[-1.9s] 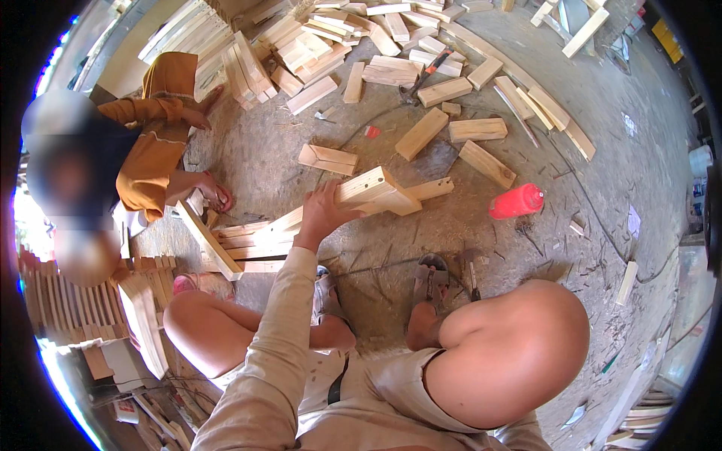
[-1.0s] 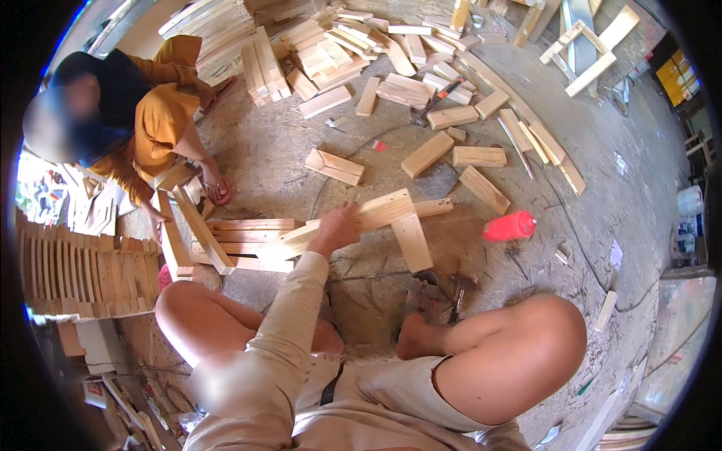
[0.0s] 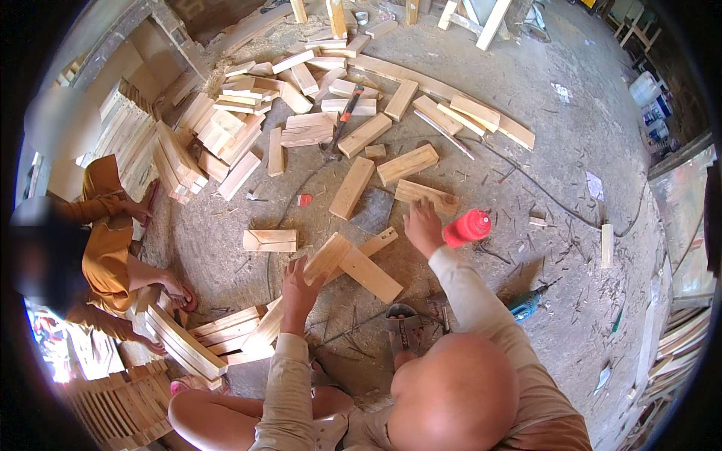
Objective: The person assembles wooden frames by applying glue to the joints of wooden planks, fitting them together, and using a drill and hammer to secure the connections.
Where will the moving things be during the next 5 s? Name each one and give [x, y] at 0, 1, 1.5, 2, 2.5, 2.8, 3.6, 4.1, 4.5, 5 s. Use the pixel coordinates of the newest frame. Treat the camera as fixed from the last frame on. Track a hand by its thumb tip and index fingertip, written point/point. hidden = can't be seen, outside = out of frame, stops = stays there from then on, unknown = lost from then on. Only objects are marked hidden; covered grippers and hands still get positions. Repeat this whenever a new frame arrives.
long wooden plank with attached crosspiece: [310, 276] [276, 329] stops
short wooden block: [426, 196] [348, 248] [309, 235] [364, 193] [404, 200] [409, 202] [418, 202] [396, 200] [315, 244] [357, 261]
red glue bottle: [467, 228] [467, 228] [469, 231] hidden hidden hidden hidden [614, 118] [446, 208] [486, 205]
left hand: [325, 275]/[307, 257] [327, 254]/[339, 244] [283, 266]/[278, 246] [344, 287]/[327, 256] [383, 323]/[357, 284] [382, 327]/[358, 291] [388, 328]/[368, 288] [369, 320]/[349, 278] [294, 280]/[288, 260] [354, 270]/[345, 254]
right hand: [408, 216]/[414, 205] [399, 239]/[405, 220] [487, 243]/[490, 226] unknown

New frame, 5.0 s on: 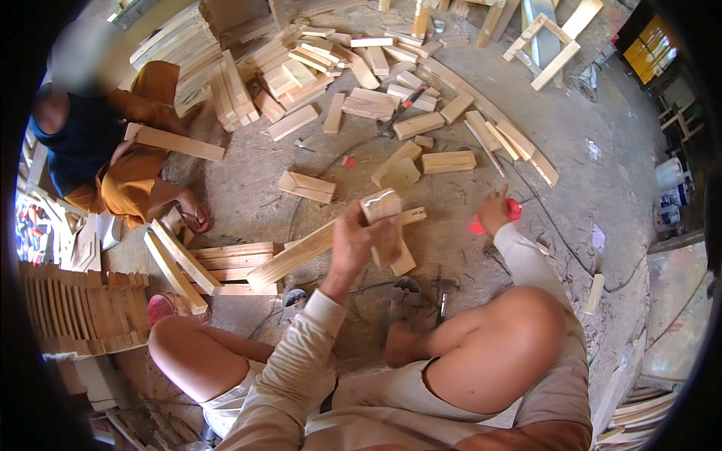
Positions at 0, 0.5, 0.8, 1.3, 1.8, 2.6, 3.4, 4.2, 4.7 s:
long wooden plank with attached crosspiece: [310, 247] [310, 247] [322, 240] [324, 236] [312, 197] [367, 122] [382, 159] [392, 175] [391, 181]
short wooden block: [384, 225] [445, 219] [443, 264] [432, 271] [393, 273] [389, 225] [391, 252] [376, 267] [363, 256]
left hand: [398, 218]/[392, 205] [335, 157]/[332, 161] [276, 263]/[265, 246] [280, 280]/[277, 265] [274, 267]/[275, 258] [343, 213]/[340, 200] [355, 239]/[353, 227] [353, 253]/[350, 234] [338, 243]/[329, 219]
right hand: [485, 219]/[489, 207] [442, 250]/[452, 223] [432, 286]/[441, 263] [426, 296]/[437, 270] [408, 299]/[408, 261] [411, 256]/[413, 216] [377, 244]/[381, 228] [356, 249]/[352, 229] [345, 243]/[341, 218]

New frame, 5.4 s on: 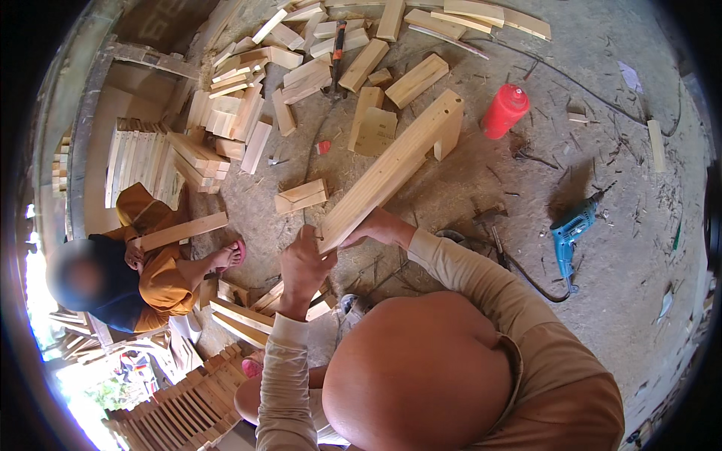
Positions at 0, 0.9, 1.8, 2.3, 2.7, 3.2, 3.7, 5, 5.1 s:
long wooden plank with attached crosspiece: [393, 167] [378, 209] [381, 202] [386, 200] [384, 200] [384, 200] [382, 203] [390, 202] [387, 198]
claw hammer with black grip: [495, 237] hidden hidden hidden [611, 325] [344, 285] hidden [395, 276] [397, 267]
left hand: [334, 250]/[314, 238] [357, 257]/[342, 238] [364, 245]/[356, 232] [364, 237]/[355, 226] [359, 239]/[357, 228] [368, 238]/[359, 225] [362, 244]/[354, 233] stops
right hand: [345, 245]/[333, 222] [367, 245]/[355, 228] [523, 210]/[530, 201] [550, 216]/[554, 211] [607, 259]/[603, 245] [405, 301]/[420, 283] outside/[377, 446] [430, 287]/[448, 273] [435, 294]/[454, 284]

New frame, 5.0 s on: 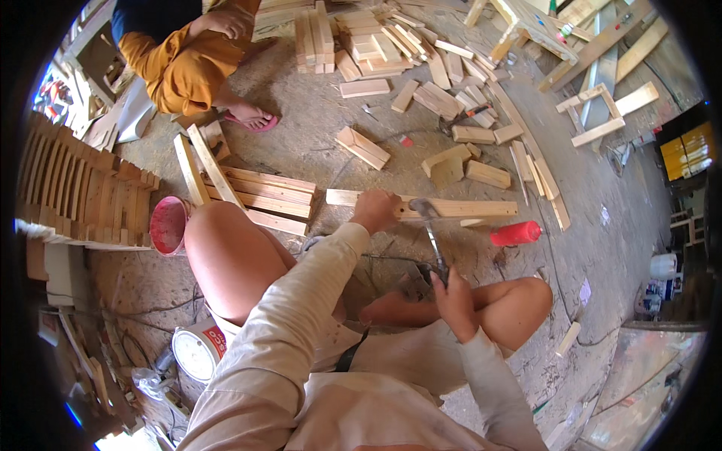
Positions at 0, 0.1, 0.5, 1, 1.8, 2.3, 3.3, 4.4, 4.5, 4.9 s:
long wooden plank with attached crosspiece: [449, 209] [449, 205] [448, 206] [443, 209] [438, 210] [438, 210] [439, 207] [433, 209] [443, 210] [430, 207]
claw hammer with black grip: [433, 245] [445, 240] [431, 254] [431, 256] [431, 201] [423, 205] [419, 202] hidden hidden [643, 239]
left hand: [394, 217]/[395, 206] [390, 219]/[391, 207] [392, 219]/[392, 202] [396, 224]/[391, 203] [318, 227]/[318, 213] [357, 247]/[355, 244] [357, 218]/[373, 205] stops
right hand: [433, 273]/[445, 275] [434, 278]/[444, 283] [421, 263]/[423, 271] [420, 266]/[423, 273] [430, 232]/[439, 231] [419, 235]/[430, 230] [418, 234]/[429, 228] unknown

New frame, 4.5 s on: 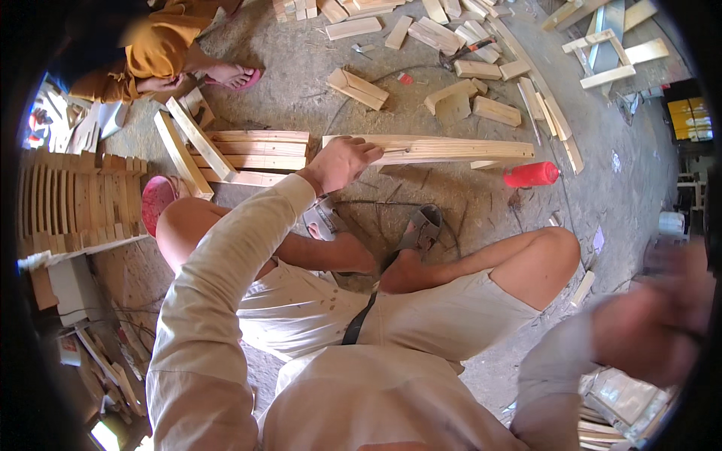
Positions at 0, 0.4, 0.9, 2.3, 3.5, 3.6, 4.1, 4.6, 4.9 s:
long wooden plank with attached crosspiece: [446, 150] [431, 148] [426, 151] [391, 142] [367, 138] [367, 139] [372, 140] [374, 141] [368, 139]
claw hammer with black grip: hidden [683, 193] [471, 166] [530, 166] [518, 168] [519, 160] [521, 138] [491, 171] [535, 171]
thin metal nail punch: [395, 150] [380, 150] [379, 152] [366, 118] [449, 132] [448, 133] [454, 134] [452, 138] [446, 127]
left hand: [352, 169]/[368, 154] [346, 168]/[366, 149] [348, 164]/[364, 151] [362, 122]/[352, 124] [438, 137]/[439, 133] [437, 139]/[438, 135] [437, 141]/[437, 137] [440, 142]/[440, 138] [436, 132]/[433, 128]
right hand: [575, 216]/[548, 214] [642, 187]/[617, 190] [452, 208]/[457, 214] [497, 190]/[497, 207] [502, 195]/[501, 203] [505, 190]/[505, 201] [520, 172]/[525, 179] [513, 199]/[520, 184] [510, 199]/[510, 212]

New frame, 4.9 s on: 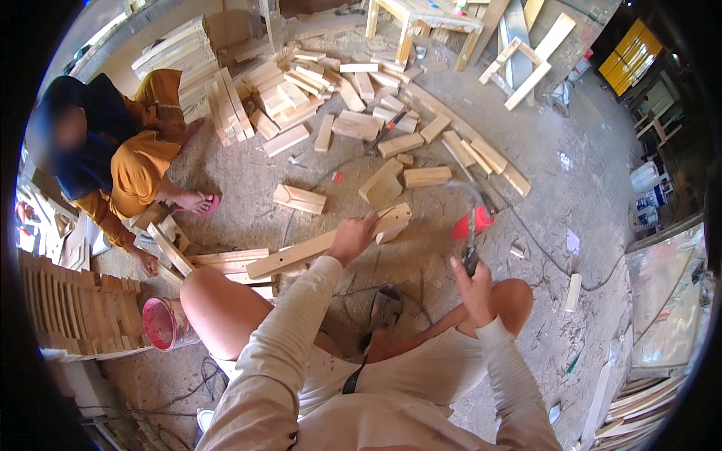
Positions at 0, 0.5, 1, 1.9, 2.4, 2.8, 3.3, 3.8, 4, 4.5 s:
long wooden plank with attached crosspiece: [322, 244] [325, 238] [324, 242] [327, 243] [328, 242] [327, 241] [324, 228] [325, 225] [324, 219] [329, 217]
claw hammer with black grip: [472, 228] [457, 246] [485, 194] [497, 233] [502, 249] [476, 255] [456, 252] [532, 263] [562, 287] hidden
thin metal nail punch: [385, 214] [397, 211] [401, 213] hidden hidden hidden hidden hidden hidden hidden
left hand: [377, 222]/[375, 219] [391, 217]/[389, 214] [389, 220]/[386, 218] [389, 224]/[392, 218] [373, 203]/[374, 193] [389, 223]/[384, 202] [387, 218]/[374, 199] [365, 213]/[345, 207] [336, 226]/[317, 214] [330, 234]/[309, 217]
right hand: [453, 262]/[459, 272] [447, 278]/[455, 286] [469, 236]/[475, 237] [482, 240]/[490, 232] [477, 280]/[479, 286] [465, 282]/[467, 290] [458, 280]/[460, 284] [522, 283]/[520, 289] [544, 304]/[541, 308] [440, 350]/[444, 344]

